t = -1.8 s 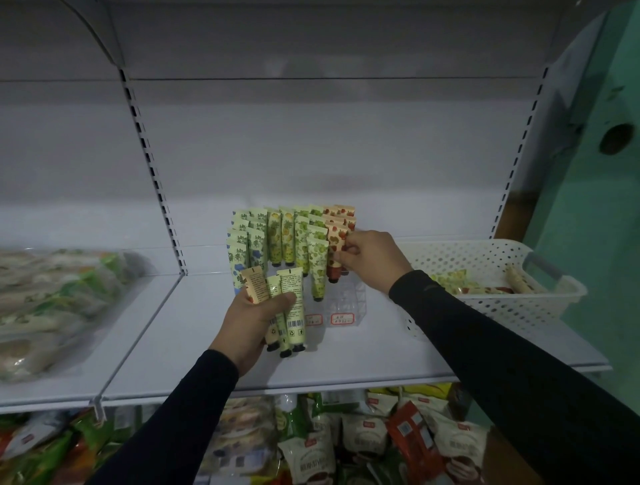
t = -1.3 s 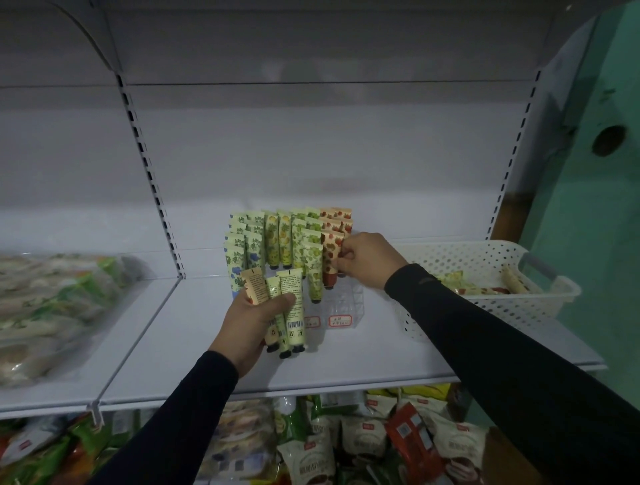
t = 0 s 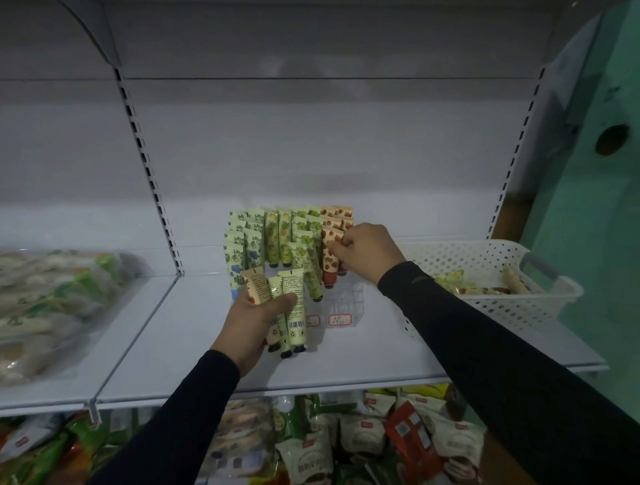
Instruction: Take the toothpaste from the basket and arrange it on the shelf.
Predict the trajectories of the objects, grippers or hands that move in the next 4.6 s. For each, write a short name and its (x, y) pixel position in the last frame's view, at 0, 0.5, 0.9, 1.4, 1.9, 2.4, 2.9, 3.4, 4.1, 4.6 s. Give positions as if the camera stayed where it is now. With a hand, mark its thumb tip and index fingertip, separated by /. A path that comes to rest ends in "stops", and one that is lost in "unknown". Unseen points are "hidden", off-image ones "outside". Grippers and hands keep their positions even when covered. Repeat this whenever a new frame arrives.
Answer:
peach patterned tube with red end: (331, 258) (331, 258) (331, 258) (331, 259) (321, 273) stops
light green leaf-print tube: (295, 310) (297, 310) (296, 310) (298, 308) (313, 302) (330, 271) (359, 249) (345, 246) (308, 281) (283, 291)
yellow-green patterned tube: (281, 318) (282, 319) (282, 318) (284, 316) (296, 315) (295, 310) (295, 305) (288, 305) (285, 284) hidden
peach patterned tube with red end: (264, 306) (264, 305) (265, 305) (266, 303) (278, 301) (293, 306) (280, 318) (274, 318) (271, 304) (260, 311)
left hand: (294, 297)/(293, 283) (296, 295)/(294, 283) (296, 295)/(295, 283) (297, 293)/(297, 280) (312, 290)/(312, 277) (328, 303)/(322, 284) (302, 302)/(300, 303) (294, 307)/(293, 305) (302, 287)/(297, 277) (293, 294)/(287, 283)
right hand: (330, 239)/(352, 257) (331, 235)/(361, 256) (333, 235)/(354, 258) (333, 233)/(358, 259) (318, 269)/(320, 278) (334, 251)/(332, 258) (365, 223)/(374, 245) (350, 223)/(352, 230) (307, 258)/(320, 268) (310, 216)/(312, 225)

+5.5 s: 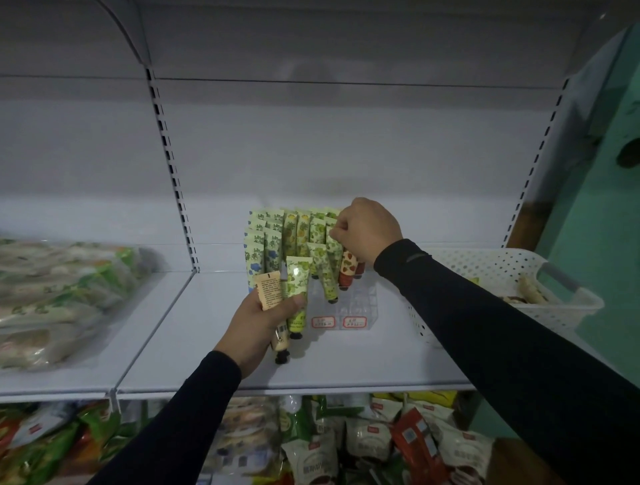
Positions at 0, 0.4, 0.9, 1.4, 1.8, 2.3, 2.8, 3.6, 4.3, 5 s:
light green leaf-print tube: (297, 294) (296, 294) (292, 295) (289, 296) (291, 296) (296, 293) (297, 278) (317, 249) (319, 254) (318, 254)
peach patterned tube with red end: (275, 313) (274, 312) (270, 314) (266, 316) (269, 315) (274, 312) (265, 306) (257, 317) (254, 316) (261, 316)
left hand: (308, 300)/(302, 289) (303, 298)/(302, 290) (303, 299)/(297, 287) (298, 300)/(293, 287) (302, 300)/(296, 288) (306, 297)/(301, 289) (293, 290)/(292, 281) (278, 302)/(279, 300) (276, 302)/(277, 298) (284, 304)/(284, 298)
right hand: (335, 224)/(346, 237) (335, 227)/(344, 240) (311, 244)/(325, 251) (332, 243)/(347, 256) (340, 242)/(350, 259) (340, 232)/(351, 240) (297, 244)/(304, 250) (316, 216)/(329, 232) (323, 229)/(337, 246) (319, 227)/(335, 239)

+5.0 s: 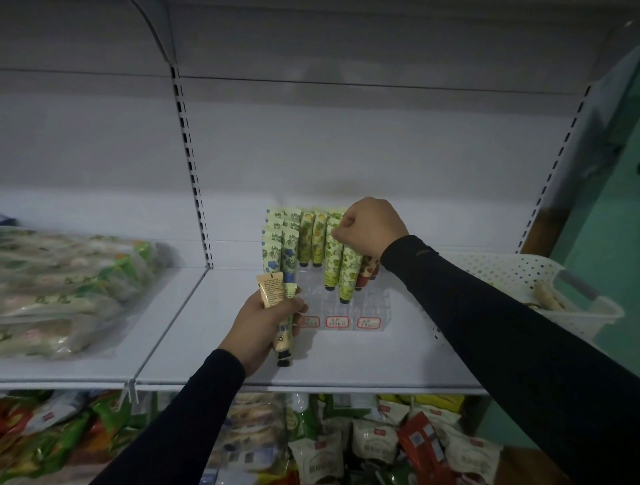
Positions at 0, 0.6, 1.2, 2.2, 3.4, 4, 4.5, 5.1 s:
yellow-green patterned tube: (290, 304) (306, 319) (313, 281) (316, 237) (306, 244) stops
peach patterned tube with red end: (277, 313) (286, 312) (278, 314) (241, 324) stops
left hand: (300, 302)/(300, 296) (314, 313)/(323, 287) (303, 288)/(315, 287) (266, 303)/(262, 307) (263, 309)/(259, 312) stops
right hand: (335, 227)/(351, 239) (304, 273)/(314, 287) (326, 238)/(320, 247) (329, 207)/(335, 226) (316, 214)/(323, 230) (316, 215)/(329, 229) (312, 213)/(321, 231) (309, 217)/(325, 234)

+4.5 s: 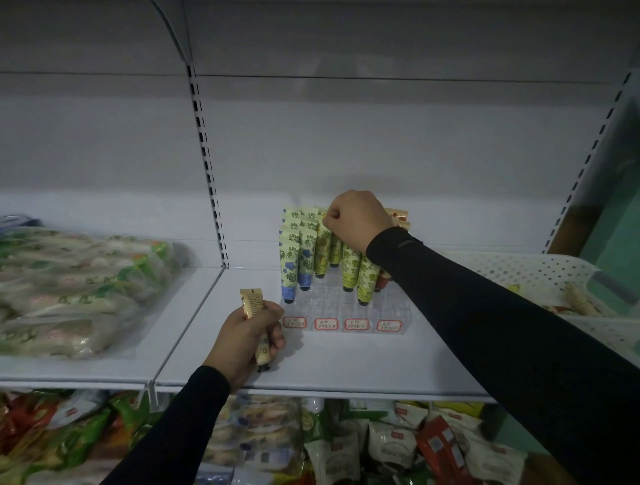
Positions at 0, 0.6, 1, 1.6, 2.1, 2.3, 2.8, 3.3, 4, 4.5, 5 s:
peach patterned tube with red end: (382, 282) (382, 282) (382, 282) (382, 282) (382, 282) (382, 282) (382, 282) (382, 282) (389, 274) (388, 272) (388, 262)
peach patterned tube with red end: (258, 328) (257, 328) (259, 324) (310, 292) (337, 264) (358, 259) (426, 258) (406, 258) (399, 262) stops
left hand: (281, 311)/(277, 314) (281, 312)/(277, 314) (282, 307)/(276, 310) (334, 278)/(344, 279) (354, 281)/(333, 267) (376, 280)/(357, 265) (382, 362)/(357, 353) (382, 362)/(362, 342) (406, 248)/(401, 229) (403, 240)/(395, 246) (395, 227)/(399, 229)
right hand: (330, 212)/(340, 231) (327, 216)/(344, 234) (340, 210)/(352, 226) (311, 246)/(313, 252) (347, 234)/(346, 244) (372, 229)/(368, 236) (439, 223)/(441, 244) (417, 230)/(422, 248) (409, 232)/(418, 250) (415, 231)/(415, 245) (413, 232)/(414, 243)

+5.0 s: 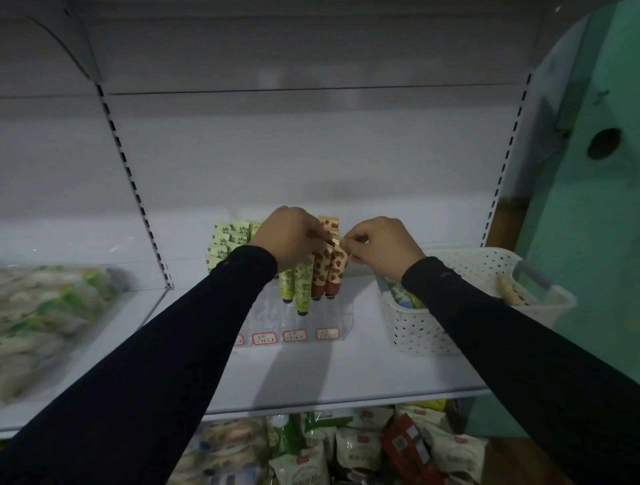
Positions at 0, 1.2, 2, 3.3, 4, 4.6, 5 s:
peach patterned tube with red end: (336, 269) (332, 269) (330, 269) (337, 254) stops
peach patterned tube with red end: hidden hidden hidden (456, 299) (456, 299) (461, 297) (475, 260)
pale green patterned tube: hidden hidden hidden hidden (440, 290) (440, 294) (446, 269)
left hand: (322, 236)/(328, 236) (331, 232)/(321, 240) (325, 234)/(308, 251) (441, 279)/(433, 261) (437, 307)/(422, 300) (441, 303)/(431, 288) (441, 284)/(436, 277)
right hand: (341, 238)/(345, 249) (334, 237)/(341, 249) (328, 240)/(339, 256) (465, 294)/(459, 276) (464, 306)/(457, 299) (463, 302)/(454, 289) (456, 252)/(465, 253)

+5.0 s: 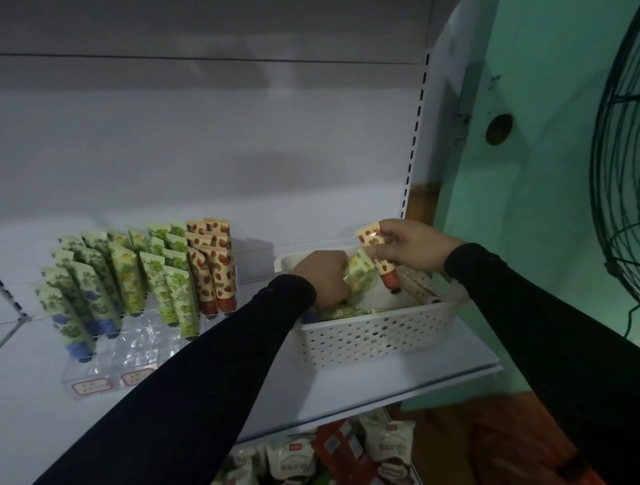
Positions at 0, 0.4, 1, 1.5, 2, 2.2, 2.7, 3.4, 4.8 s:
peach patterned tube with red end: (381, 257) (384, 224) (303, 217) (218, 290) (217, 294) (216, 296) (215, 301) (213, 301) (203, 309)
pale green patterned tube: (355, 268) (326, 236) (235, 246) (82, 350) (94, 401) (98, 402) (100, 403) (101, 402) (127, 390)
yellow-green patterned tube: (366, 268) (362, 242) (257, 244) (113, 338) (123, 385) (126, 386) (129, 387) (130, 386) (161, 368)
left hand: (352, 284)/(346, 277) (341, 234)/(332, 233) (262, 241)/(264, 240) (127, 334)/(130, 329) (132, 385)/(135, 384) (135, 387)/(140, 383) (136, 384)/(143, 380) (137, 386)/(142, 382) (172, 365)/(180, 359)
right hand: (363, 250)/(374, 249) (367, 205)/(376, 213) (295, 181)/(289, 191) (219, 256)/(248, 270) (223, 260)/(237, 274) (220, 259)/(234, 273) (221, 267)/(243, 285) (221, 267)/(245, 288) (185, 298)/(211, 283)

